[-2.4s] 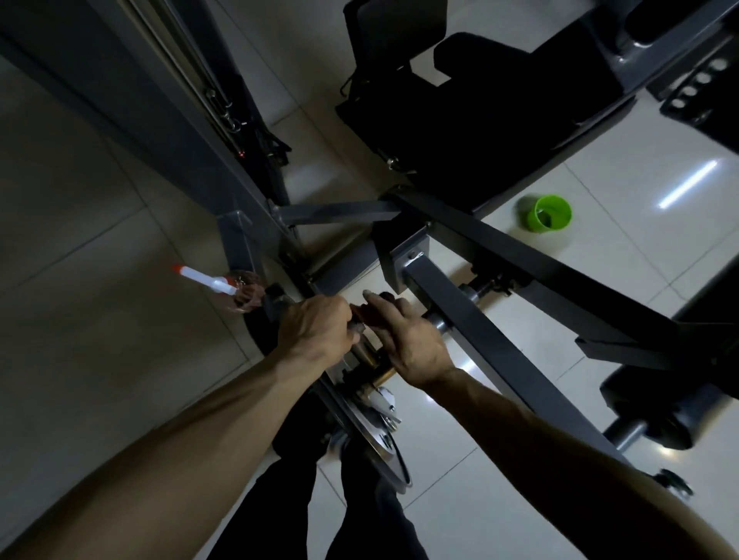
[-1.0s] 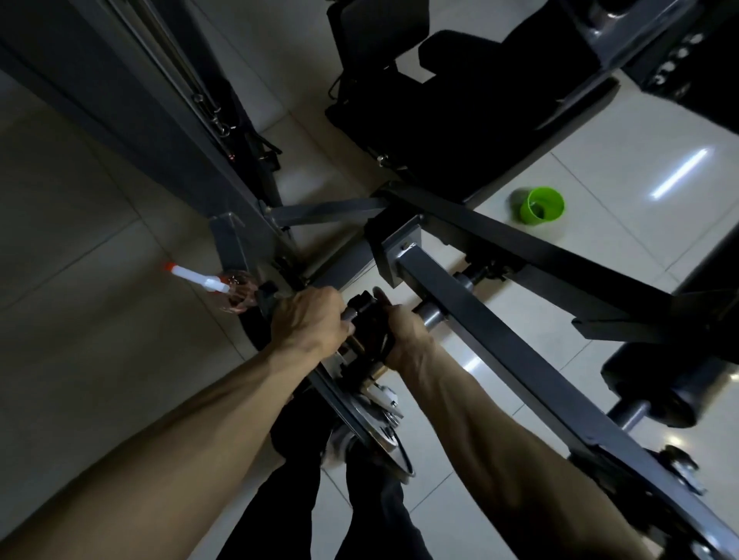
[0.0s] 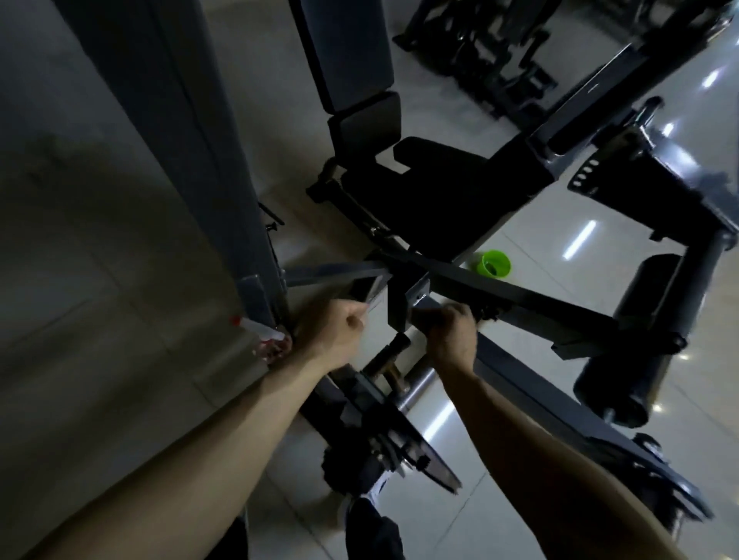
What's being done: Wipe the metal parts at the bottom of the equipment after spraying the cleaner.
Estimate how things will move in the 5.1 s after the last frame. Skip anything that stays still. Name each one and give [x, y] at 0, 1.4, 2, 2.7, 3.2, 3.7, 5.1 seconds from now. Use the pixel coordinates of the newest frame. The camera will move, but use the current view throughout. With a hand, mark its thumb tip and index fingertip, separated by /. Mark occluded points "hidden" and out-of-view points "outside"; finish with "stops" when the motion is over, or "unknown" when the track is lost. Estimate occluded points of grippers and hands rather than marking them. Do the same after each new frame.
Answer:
clear spray bottle with white and orange trigger: [266, 339] [288, 497] outside [259, 406] [279, 356] stops
dark red cloth: [425, 320] [221, 493] outside [175, 412] [198, 387] [286, 502] [325, 495]
left hand: [365, 313]/[366, 305] [243, 450]/[255, 483] [206, 557]/[209, 538] [194, 387]/[187, 399] [215, 371]/[208, 380] [297, 447]/[295, 498] [351, 487]/[339, 474]
right hand: [428, 324]/[423, 312] [271, 503]/[316, 488] outside [241, 406]/[259, 397] [270, 345]/[284, 343] [294, 499]/[301, 482] [347, 479]/[339, 482]

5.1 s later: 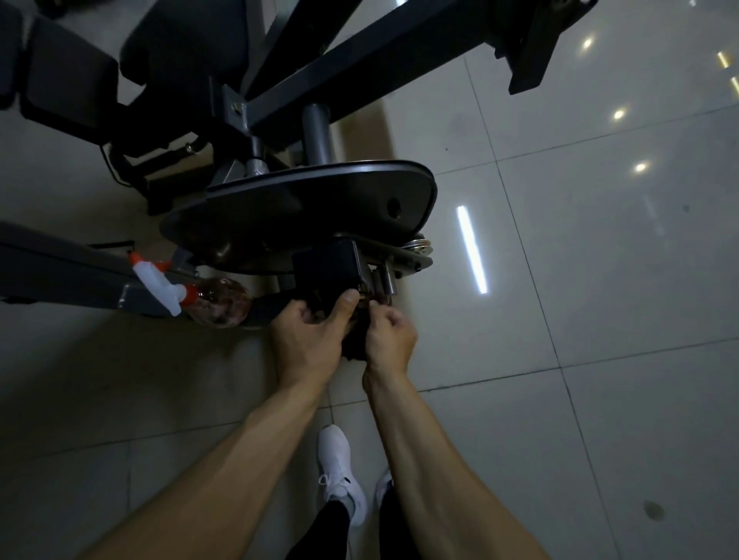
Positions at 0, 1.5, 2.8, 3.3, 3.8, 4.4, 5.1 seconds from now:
dark red cloth: [354, 331] [350, 334] [326, 339] [317, 349] [348, 338] [360, 326] [359, 322]
left hand: [351, 294]/[336, 303] [275, 341]/[287, 321] [296, 337]/[315, 304] [288, 351]/[306, 317] [297, 322]/[307, 288] [314, 320]/[327, 310] [316, 321]/[324, 310]
right hand: [367, 306]/[360, 314] [351, 306]/[345, 301] [342, 301]/[345, 304] [321, 325]/[324, 334] [350, 324]/[345, 317] [374, 300]/[379, 288] [369, 301]/[374, 298]

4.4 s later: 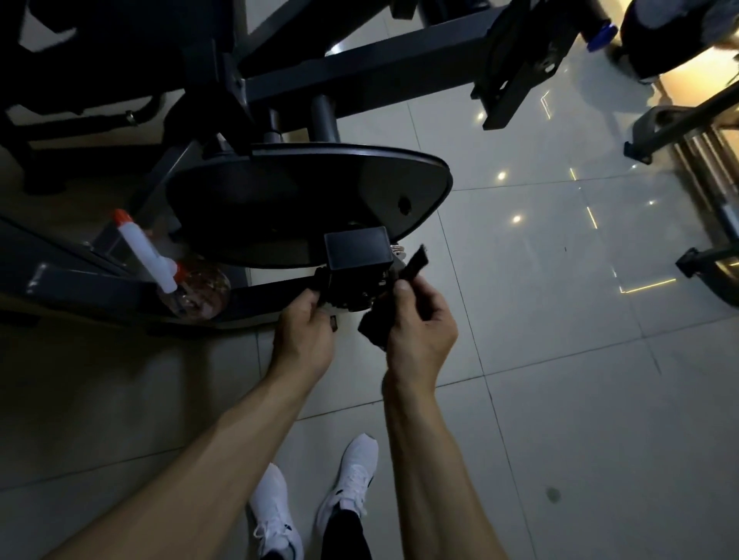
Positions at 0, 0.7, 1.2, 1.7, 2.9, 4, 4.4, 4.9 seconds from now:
dark red cloth: [385, 312] [374, 311] [363, 318] [338, 340] [361, 335] [347, 329] [359, 324] [364, 354]
left hand: [321, 309]/[343, 297] [323, 311]/[343, 296] [322, 316]/[342, 299] [296, 320]/[317, 292] [328, 318]/[353, 294] [324, 305]/[339, 309] [317, 307]/[331, 281] [349, 351]/[353, 341]
right hand: [402, 285]/[406, 274] [386, 290]/[394, 286] [369, 296]/[374, 301] [335, 323]/[327, 312] [371, 309]/[365, 309] [355, 302]/[350, 296] [352, 315]/[366, 307] [380, 344]/[382, 317]

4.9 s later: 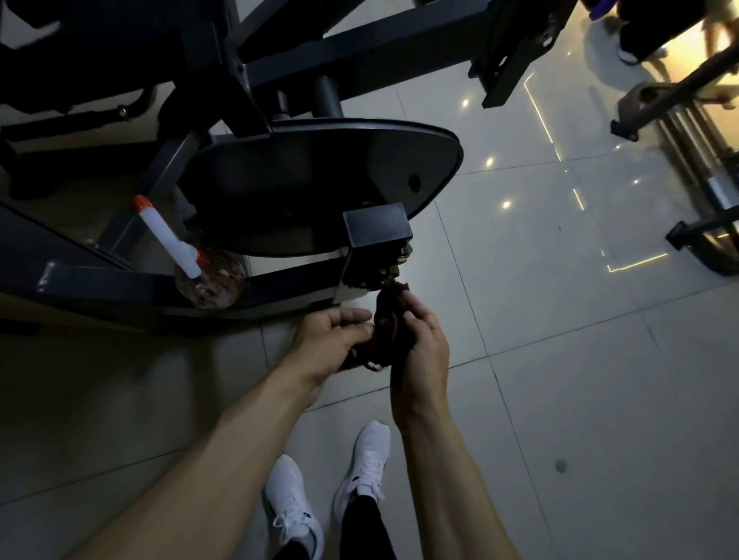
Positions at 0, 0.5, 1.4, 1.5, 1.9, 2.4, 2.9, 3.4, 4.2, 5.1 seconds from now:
clear spray bottle with white and orange trigger: [199, 266] [199, 266] [199, 266] [199, 266] [199, 266] [199, 266] [199, 266] [199, 266] [191, 271] outside
dark red cloth: [386, 331] [388, 288] [377, 300] [391, 293] [418, 294] [397, 278] [380, 283] [434, 251] outside outside
left hand: [371, 329]/[373, 319] [336, 284]/[347, 268] [330, 292]/[348, 273] [331, 291]/[348, 273] [335, 287]/[352, 271] [334, 291]/[352, 278] [299, 297]/[309, 269] [323, 280]/[332, 269] outside outside
right hand: [401, 321]/[401, 295] [366, 288]/[400, 269] [387, 289]/[377, 283] [380, 287]/[385, 282] [410, 298]/[415, 287] [411, 265]/[387, 267] [370, 262]/[354, 258] [428, 224]/[409, 220] [145, 260]/[172, 250] outside

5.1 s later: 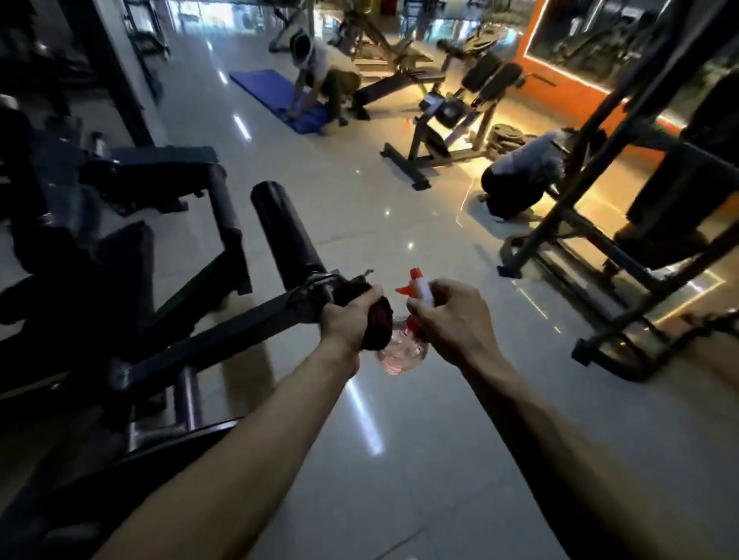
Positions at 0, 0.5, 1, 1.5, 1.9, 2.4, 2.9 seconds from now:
clear spray bottle with white and orange trigger: [406, 333] [430, 216] [355, 121] [266, 91] [164, 92] [132, 136] [181, 203]
dark red cloth: [369, 316] [400, 210] [328, 124] [246, 92] [152, 101] [146, 138] [203, 188]
left hand: [386, 285]/[373, 297] [409, 188]/[399, 202] [331, 106]/[325, 118] [239, 69]/[238, 97] [138, 85]/[142, 101] [128, 135]/[139, 139] [194, 190]/[200, 194]
right hand: [411, 301]/[412, 304] [432, 186]/[429, 184] [356, 100]/[351, 99] [258, 72]/[252, 72] [155, 75]/[144, 76] [122, 121]/[118, 126] [175, 193]/[175, 201]

